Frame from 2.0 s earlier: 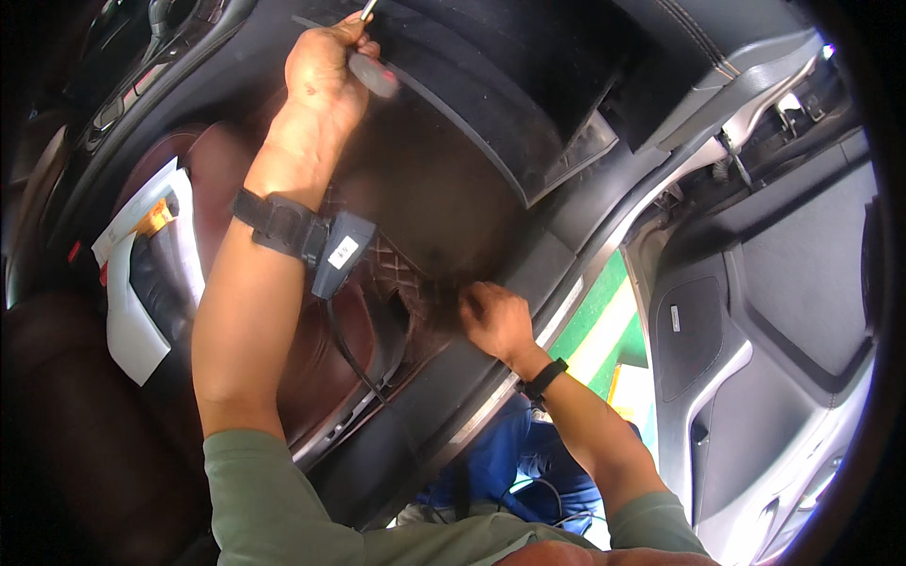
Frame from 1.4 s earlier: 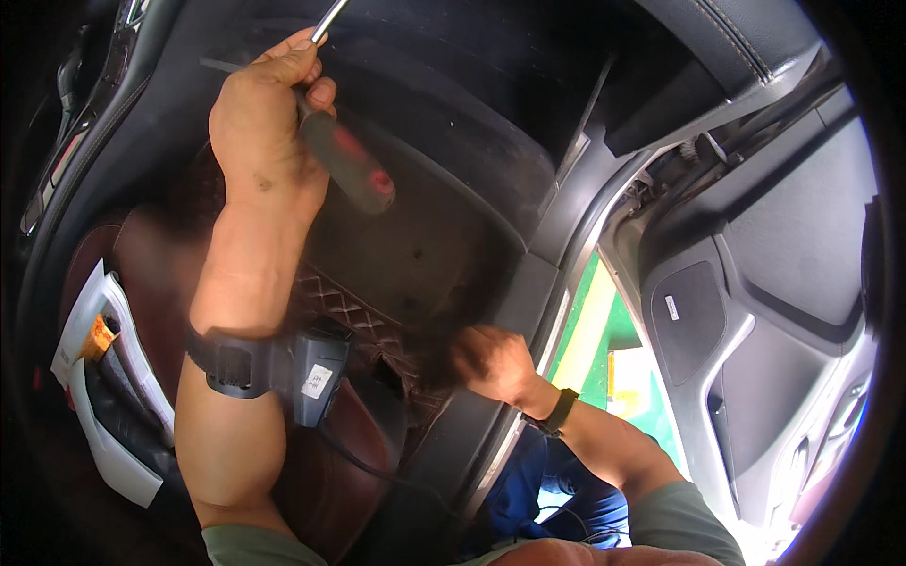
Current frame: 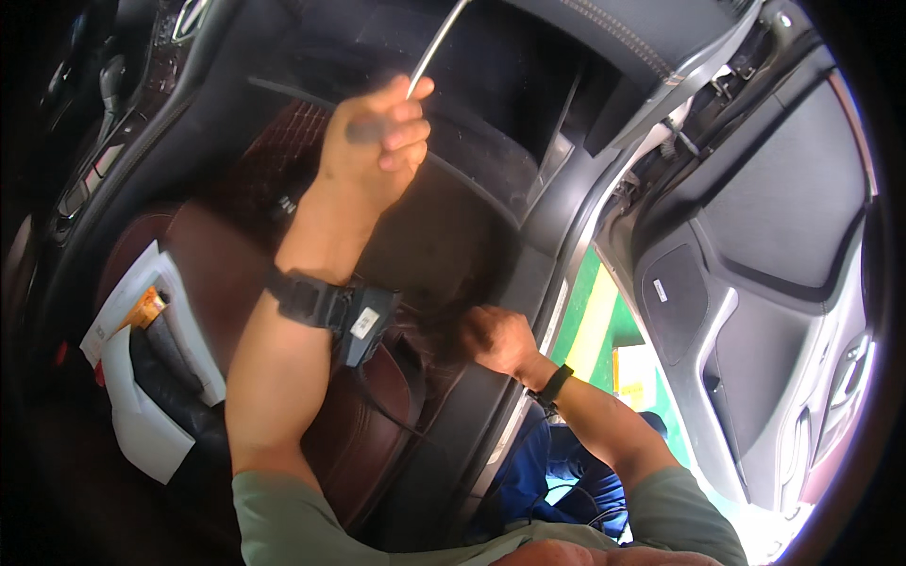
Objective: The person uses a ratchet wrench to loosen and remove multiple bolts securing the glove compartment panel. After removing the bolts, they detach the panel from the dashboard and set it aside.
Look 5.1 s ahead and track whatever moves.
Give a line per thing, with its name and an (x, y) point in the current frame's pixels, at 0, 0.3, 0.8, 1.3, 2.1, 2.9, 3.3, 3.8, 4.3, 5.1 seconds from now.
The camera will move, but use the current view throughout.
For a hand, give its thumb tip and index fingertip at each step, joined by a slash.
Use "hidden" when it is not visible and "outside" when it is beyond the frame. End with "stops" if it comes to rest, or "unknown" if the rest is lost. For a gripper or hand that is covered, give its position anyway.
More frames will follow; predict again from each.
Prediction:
ratchet wrench with black and red grip: (374, 127) (387, 130) (321, 83) (348, 100) (361, 112) (329, 83) (324, 105) (319, 101) stops
long chrome socket extension bar: (437, 40) (438, 53) (446, 23) (445, 53) (433, 50) (415, 72) (436, 57) (430, 57) (424, 57) (421, 66)
left hand: (400, 76)/(426, 86) (400, 94)/(423, 100) (379, 92)/(395, 88) (412, 112)/(428, 119) (428, 96)/(388, 100) (408, 111)/(383, 99) (395, 112)/(394, 105) (392, 116)/(381, 102) (368, 98)/(386, 99) (388, 98)/(395, 94)
right hand: (470, 331)/(467, 319) (462, 252)/(484, 184) (300, 97)/(349, 73) (429, 49)/(417, 53) (422, 43)/(418, 55) (417, 43)/(410, 60) (427, 41)/(419, 55) outside/(444, 1) (463, 0)/(445, 2) (445, 20)/(418, 25)

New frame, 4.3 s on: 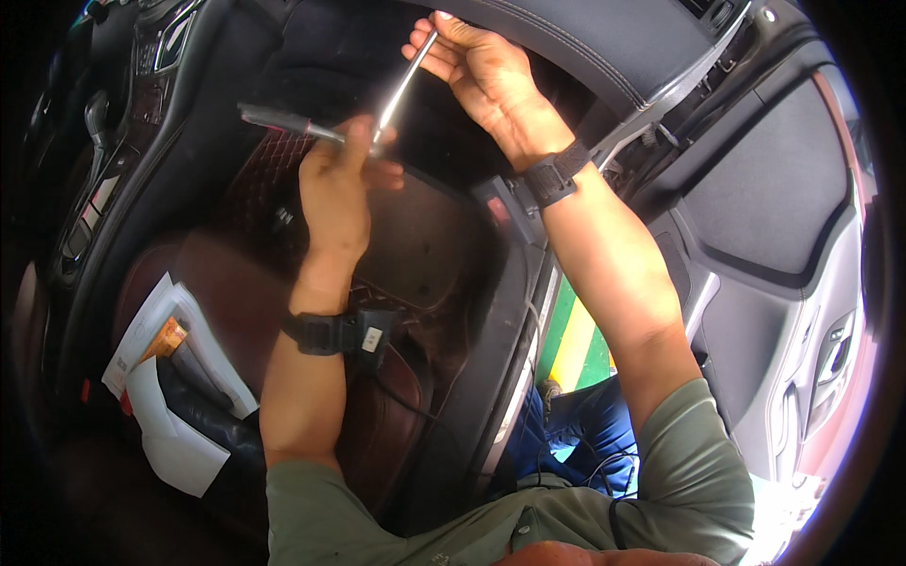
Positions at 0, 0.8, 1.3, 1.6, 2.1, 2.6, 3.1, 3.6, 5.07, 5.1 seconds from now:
ratchet wrench with black and red grip: (306, 127) (310, 132) (296, 112) (378, 180) (352, 147) (308, 181) (326, 199) (301, 165) (305, 148) (292, 158)
long chrome socket extension bar: (408, 76) (405, 88) (388, 101) (401, 103) (406, 116) (390, 118) (389, 110) (388, 114) (379, 109) (380, 108)
left hand: (358, 123)/(374, 120) (378, 124)/(383, 116) (397, 138)/(366, 123) (410, 153)/(386, 144) (374, 135)/(399, 154) (387, 164)/(368, 148) (396, 169)/(374, 149) (380, 159)/(372, 151) (346, 147)/(361, 145) (360, 150)/(363, 144)
right hand: (443, 15)/(424, 17) (426, 42)/(400, 46) (397, 69)/(381, 78) (402, 77)/(389, 86) (400, 76)/(385, 87) (385, 77)/(372, 91) (381, 79)/(368, 89) stops

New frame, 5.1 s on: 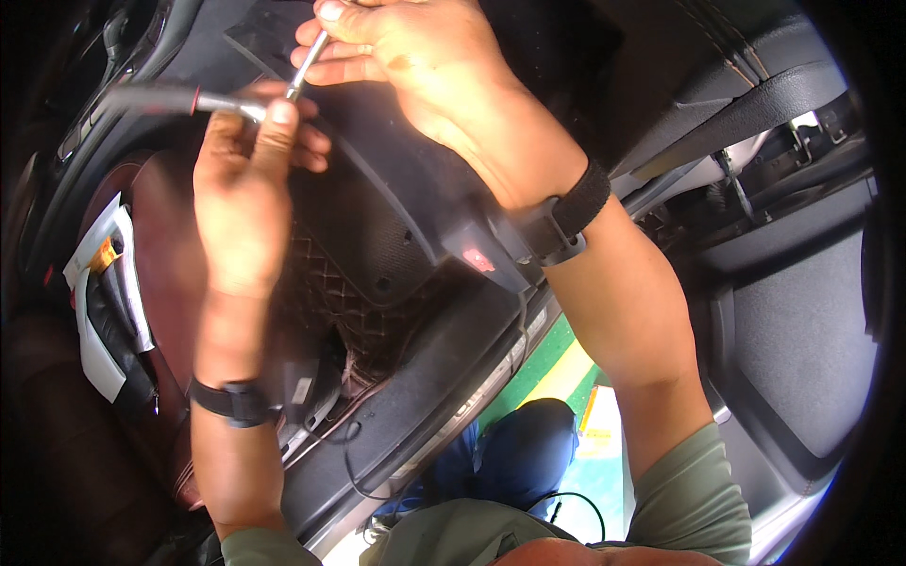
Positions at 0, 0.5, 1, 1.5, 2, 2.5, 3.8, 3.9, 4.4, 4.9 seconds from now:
ratchet wrench with black and red grip: (193, 100) (196, 104) (208, 89) (249, 95) (271, 105) (224, 102) (215, 124) (218, 127) (213, 105) (259, 92)
long chrome socket extension bar: (316, 47) (319, 47) (324, 45) (326, 51) (325, 42) (336, 50) (334, 43) (337, 42) (337, 33) (342, 32)
left hand: (277, 97)/(296, 91) (288, 101)/(301, 97) (278, 95)/(302, 100) (264, 93)/(309, 110) (257, 93)/(301, 92) (258, 88)/(298, 91) (325, 110)/(312, 96) (328, 113)/(312, 100) (299, 103)/(321, 102) (275, 98)/(331, 106)
right hand: (321, 3)/(308, 15) outside/(312, 10) outside/(318, 3) outside/(325, 1) outside outside outside outside outside outside

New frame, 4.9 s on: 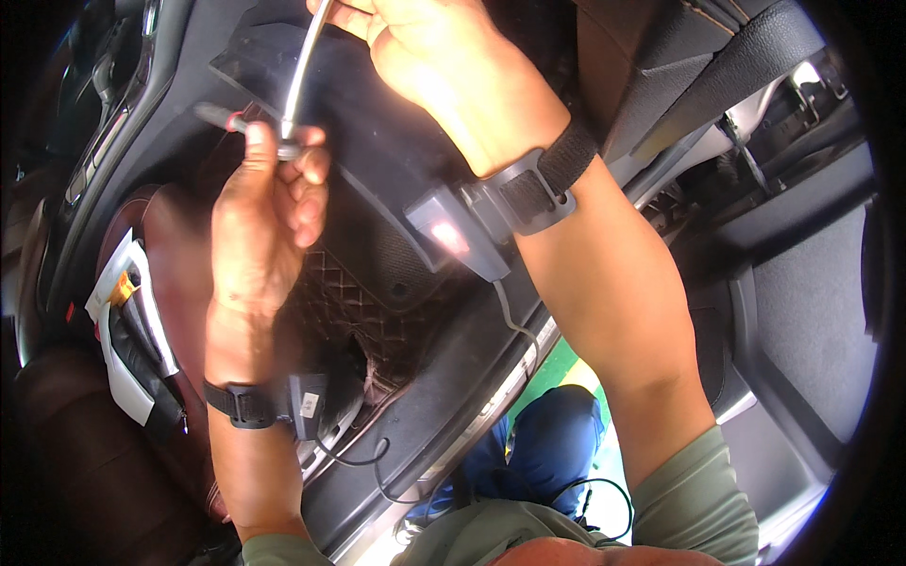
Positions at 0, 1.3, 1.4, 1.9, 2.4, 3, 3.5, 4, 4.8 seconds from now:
ratchet wrench with black and red grip: (241, 125) (199, 163) (247, 206) (265, 141) (251, 146) (235, 141) (248, 149) (210, 184) (237, 192)
long chrome socket extension bar: (307, 54) (311, 51) (315, 55) (298, 66) (306, 66) (286, 61) (303, 66) (302, 64) (311, 59)
left hand: (256, 128)/(313, 126) (265, 131)/(294, 119) (307, 142)/(302, 118) (239, 138)/(306, 132) (247, 137)/(291, 125) (213, 144)/(260, 122) (238, 135)/(292, 141) (306, 151)/(286, 133) (311, 150)/(291, 133)
right hand: outside outside outside outside outside outside outside (285, 7)/(260, 32) outside

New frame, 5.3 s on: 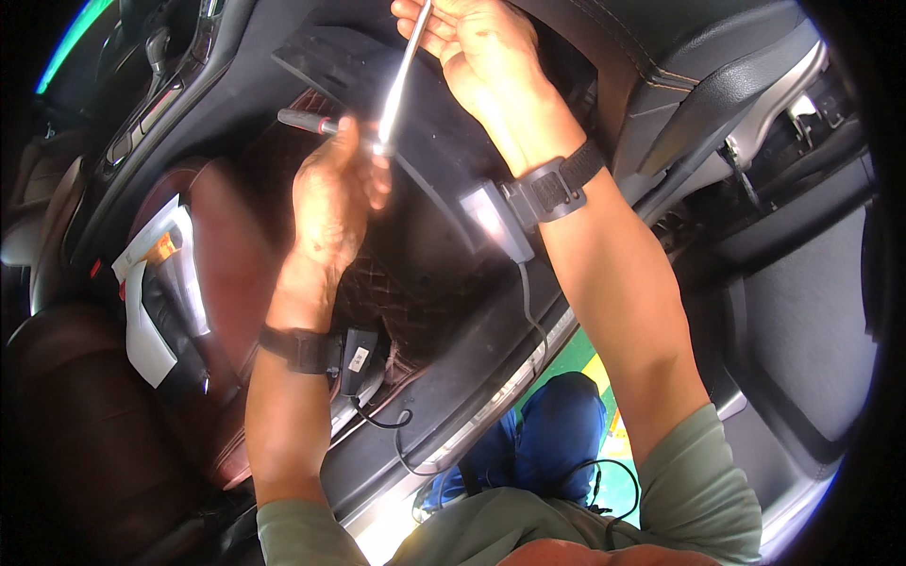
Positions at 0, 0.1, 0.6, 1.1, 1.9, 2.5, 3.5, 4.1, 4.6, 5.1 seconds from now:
ratchet wrench with black and red grip: (328, 127) (326, 124) (311, 131) (566, 373) (646, 529) (597, 451) (617, 474) (608, 475) hidden hidden
long chrome socket extension bar: (403, 68) (400, 66) (370, 62) (674, 392) (622, 505) (561, 477) (599, 480) (584, 465) (625, 453) (649, 479)
screwdriver-style socket driver with orange and black handle: hidden hidden hidden hidden hidden (567, 455) (577, 458) (553, 416) (532, 435) (445, 457)
left hand: (348, 120)/(380, 130) (355, 118)/(379, 127) (332, 139)/(342, 134) (572, 362)/(559, 356) (620, 509)/(608, 511) (579, 445)/(573, 443) (583, 480)/(598, 458) (600, 441)/(591, 427) (528, 455)/(524, 444) (414, 510)/(396, 503)
right hand: outside outside (374, 20)/(360, 36) (726, 414)/(694, 415) (630, 498)/(631, 497) (549, 479)/(552, 477) (592, 481)/(596, 481) (575, 469)/(571, 468) (607, 467)/(599, 455) (694, 461)/(661, 466)

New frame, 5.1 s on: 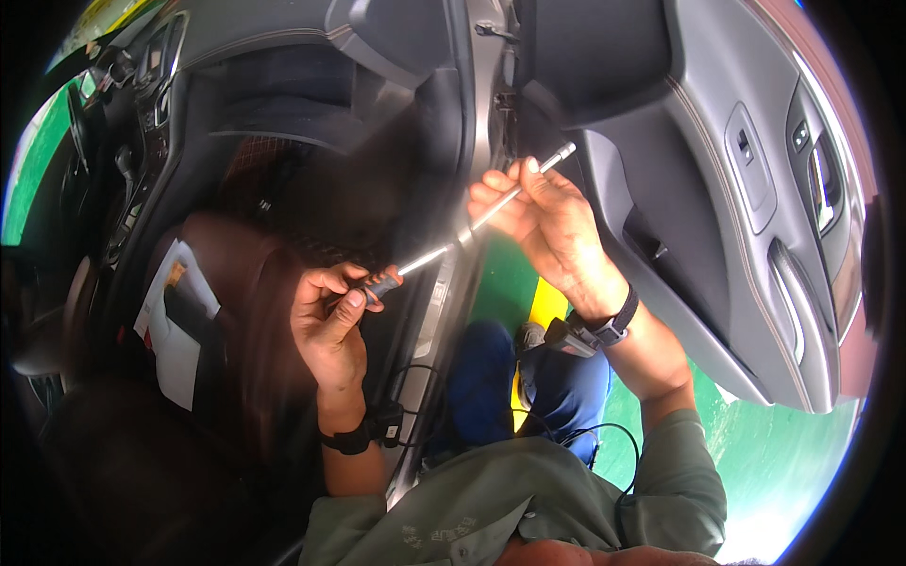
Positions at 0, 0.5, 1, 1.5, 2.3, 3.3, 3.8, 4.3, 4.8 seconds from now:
long chrome socket extension bar: (515, 190) (489, 176) (461, 157) (294, 76) (288, 102) (282, 100) (285, 98) (286, 96) (284, 112)
screwdriver-style socket driver with orange and black handle: (388, 280) (373, 267) (375, 260) (313, 183) (292, 172) stops
left hand: (358, 288)/(344, 287) (341, 286)/(325, 289) (336, 282)/(350, 265) (318, 196)/(328, 190) (286, 177)/(292, 180) (285, 177)/(292, 177) (284, 178)/(291, 175) (279, 182)/(289, 177) (274, 178)/(289, 172)
right hand: (535, 156)/(508, 172) (504, 146)/(480, 160) (425, 173)/(411, 183) (303, 191)/(304, 189) (280, 164)/(283, 164) (278, 164)/(280, 163) (281, 160)/(286, 158) (278, 179)/(293, 174) (280, 177)/(287, 171)

